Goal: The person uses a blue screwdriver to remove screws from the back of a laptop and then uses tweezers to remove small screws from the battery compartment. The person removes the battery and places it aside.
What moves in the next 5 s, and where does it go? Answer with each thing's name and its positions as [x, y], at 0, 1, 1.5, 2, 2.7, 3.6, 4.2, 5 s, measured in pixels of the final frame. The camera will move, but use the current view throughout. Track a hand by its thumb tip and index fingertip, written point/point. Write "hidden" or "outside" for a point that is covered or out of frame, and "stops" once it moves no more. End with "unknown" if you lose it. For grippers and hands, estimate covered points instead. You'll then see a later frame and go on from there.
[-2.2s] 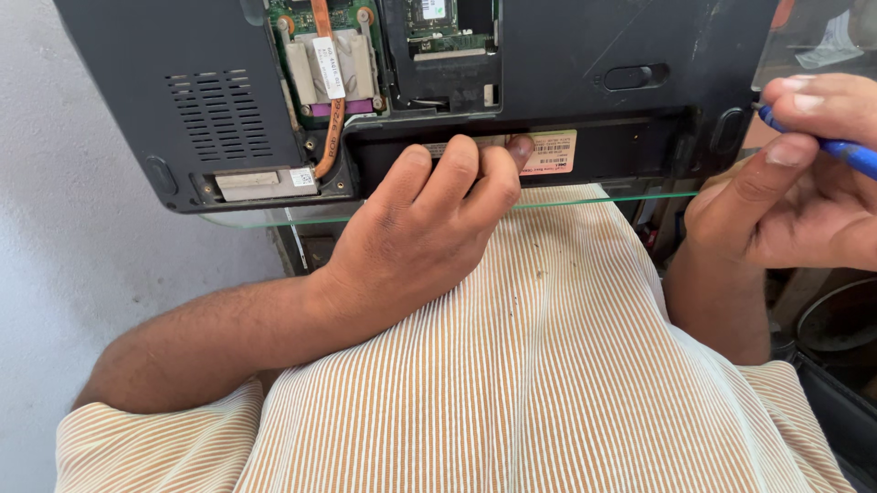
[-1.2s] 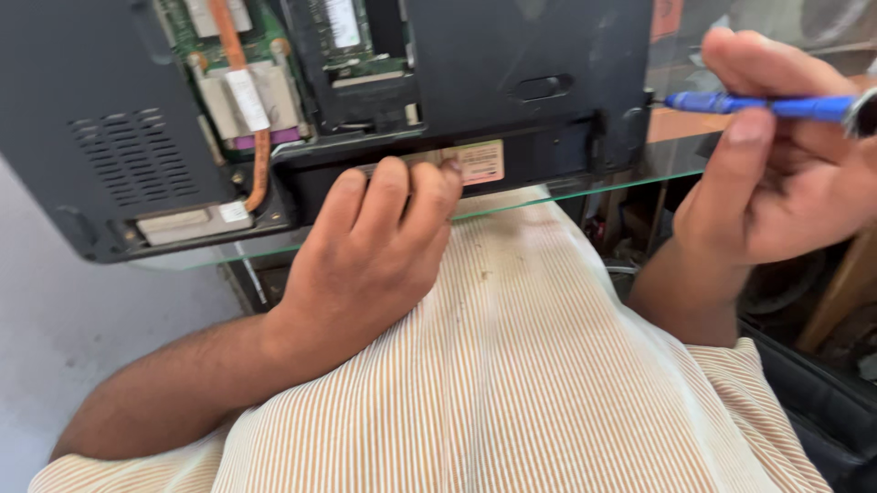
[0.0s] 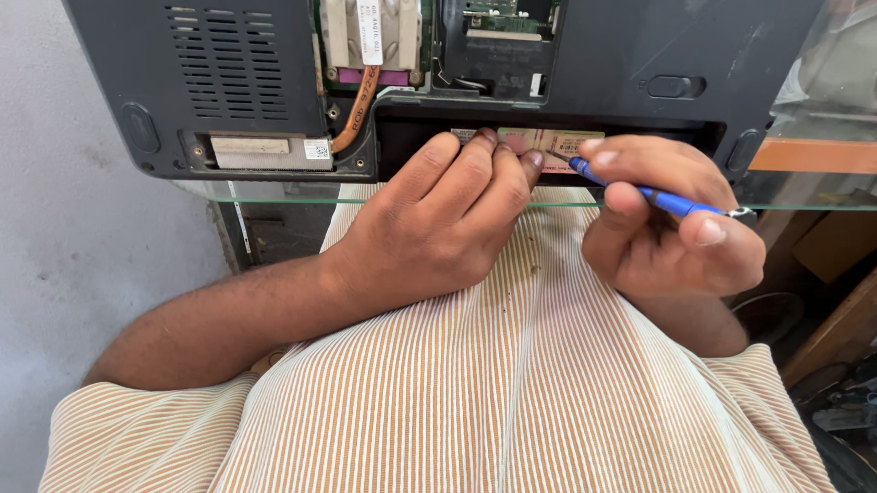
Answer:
blue screwdriver: [655, 197] [663, 189] [663, 192] [687, 195] [705, 154] [692, 181] [693, 207] [680, 206]
left hand: [517, 182]/[518, 145] [521, 154]/[526, 122] [527, 152]/[523, 125] [530, 158]/[534, 131] [540, 148]/[535, 131] [529, 171]/[544, 131] [535, 169]/[547, 131] [507, 169]/[489, 173]
right hand: [605, 193]/[692, 205] [581, 165]/[731, 207] [578, 151]/[733, 219] [589, 163]/[724, 203] [606, 152]/[788, 147] [591, 154]/[740, 182] [609, 162]/[759, 236] [599, 165]/[723, 215]

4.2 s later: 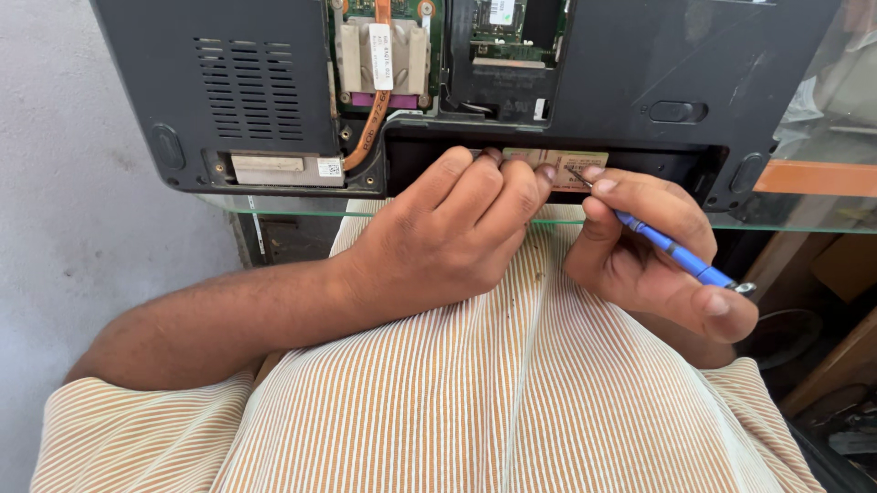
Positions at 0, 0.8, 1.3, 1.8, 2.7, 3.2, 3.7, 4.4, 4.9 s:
blue screwdriver: [660, 241] [649, 239] [665, 247] [794, 299] [815, 145] hidden hidden [296, 131] [368, 161]
dark gray laptop: [459, 93] [459, 93] [459, 93] [459, 93] [513, 71] [498, 53] [465, 12] outside outside
left hand: [518, 197]/[528, 162] [490, 197]/[473, 201] [471, 195]/[462, 197] [507, 195]/[572, 163] [190, 294]/[192, 225] [75, 203]/[43, 138] [130, 151]/[92, 58] [75, 148]/outside [169, 167]/[153, 127]
right hand: [588, 192]/[713, 274] [578, 195]/[684, 251] [587, 192]/[693, 249] [736, 251]/outside [784, 154]/[781, 153] unknown

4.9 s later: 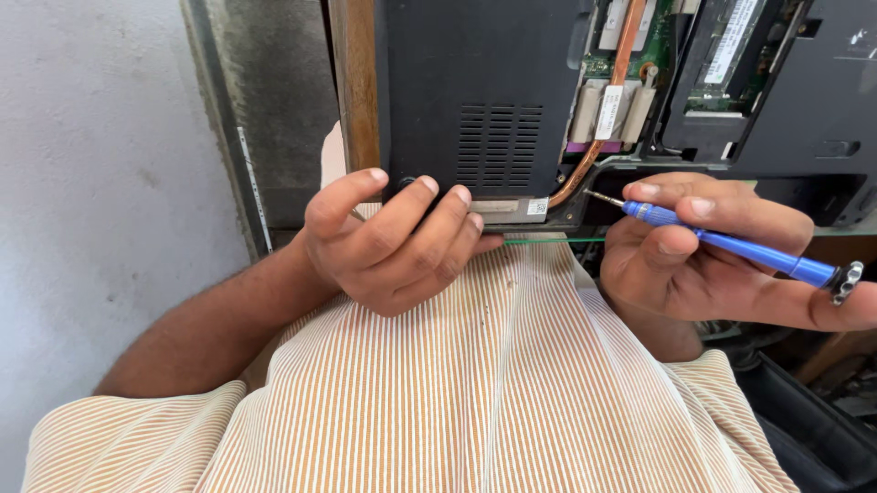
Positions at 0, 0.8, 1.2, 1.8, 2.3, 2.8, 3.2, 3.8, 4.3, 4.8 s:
blue screwdriver: [733, 244] [761, 213] [724, 190] [667, 196] [678, 211] [699, 185] [715, 168] [780, 215] [771, 206] [774, 187]
left hand: [472, 240]/[466, 208] [511, 240]/[502, 213] [511, 237]/[503, 208] [535, 238]/[510, 203] [610, 174]/[603, 140] [603, 186]/[605, 127] [595, 201]/[608, 115] [595, 201]/[603, 132] stops
right hand: [669, 230]/[871, 295] [697, 215]/outside [650, 201]/[812, 219] [601, 178]/[725, 203] [614, 222]/[738, 256] [651, 196]/[797, 235] [658, 183]/[821, 199] [768, 221]/outside [747, 199]/outside [711, 191]/[848, 195]

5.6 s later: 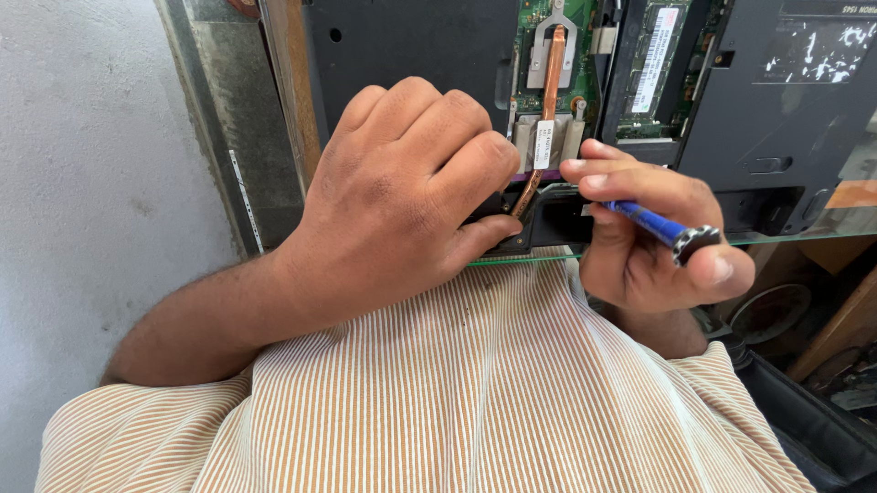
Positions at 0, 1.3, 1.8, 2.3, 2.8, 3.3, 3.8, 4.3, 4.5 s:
blue screwdriver: [648, 220] [661, 233] [665, 233] [675, 214] [711, 227] [706, 88] [675, 43] [662, 35] [656, 32]
left hand: [516, 231]/[500, 175] [514, 237]/[497, 188] [513, 234]/[493, 184] [512, 233]/[495, 180] [510, 238]/[493, 182] [504, 236]/[481, 191] [503, 235]/[479, 191] [495, 240]/[476, 198] [497, 241]/[477, 197]
right hand: [591, 203]/[694, 237] [629, 244]/[770, 280] [651, 238]/[802, 272] [658, 231]/[809, 259] [702, 232]/[863, 268] [713, 88]/[843, 87] [672, 58]/[788, 61] [628, 18]/[726, 9] [621, 5]/outside

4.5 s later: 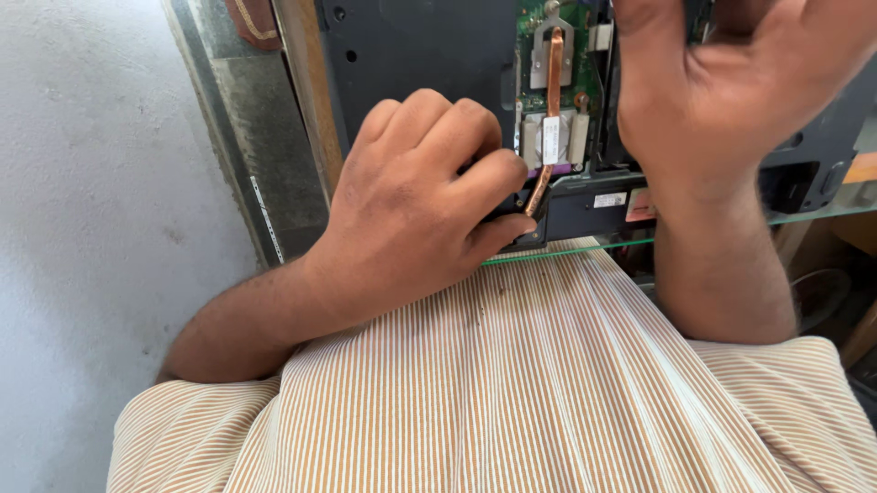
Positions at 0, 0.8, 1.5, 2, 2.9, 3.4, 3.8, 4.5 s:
blue screwdriver: [676, 8] outside outside outside outside outside outside [713, 11]
left hand: [527, 229]/[507, 186] [593, 38]/outside [589, 24]/outside [569, 43]/outside [561, 58]/outside [541, 22]/outside [547, 25]/outside [527, 23]/[544, 10]
right hand: outside outside outside outside [616, 7]/outside [634, 3]/outside outside [695, 17]/outside

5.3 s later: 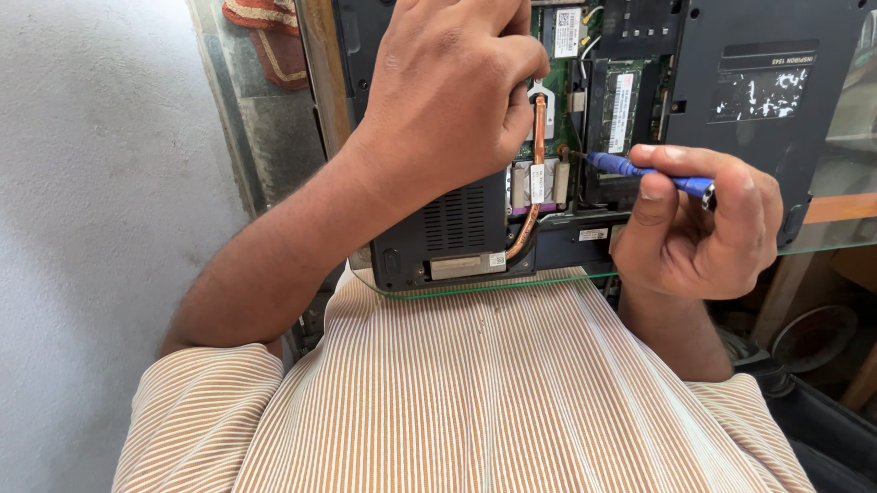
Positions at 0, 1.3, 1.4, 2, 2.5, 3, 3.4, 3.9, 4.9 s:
blue screwdriver: [647, 174] [655, 167] [659, 164] [661, 173] [657, 170] [671, 163] [612, 193] [588, 190] [583, 185]
left hand: [509, 88]/[522, 80] [524, 88]/[529, 77] [532, 91]/[528, 78] [528, 92]/[531, 78] [536, 98]/[534, 77] stops
right hand: [649, 162]/[698, 148] [617, 174]/[703, 167] [634, 169]/[714, 150] [658, 178]/[786, 164] [646, 174]/[763, 167] [667, 167]/[812, 157] [611, 201]/[700, 189] [560, 191]/[617, 188] [574, 204]/[625, 187]

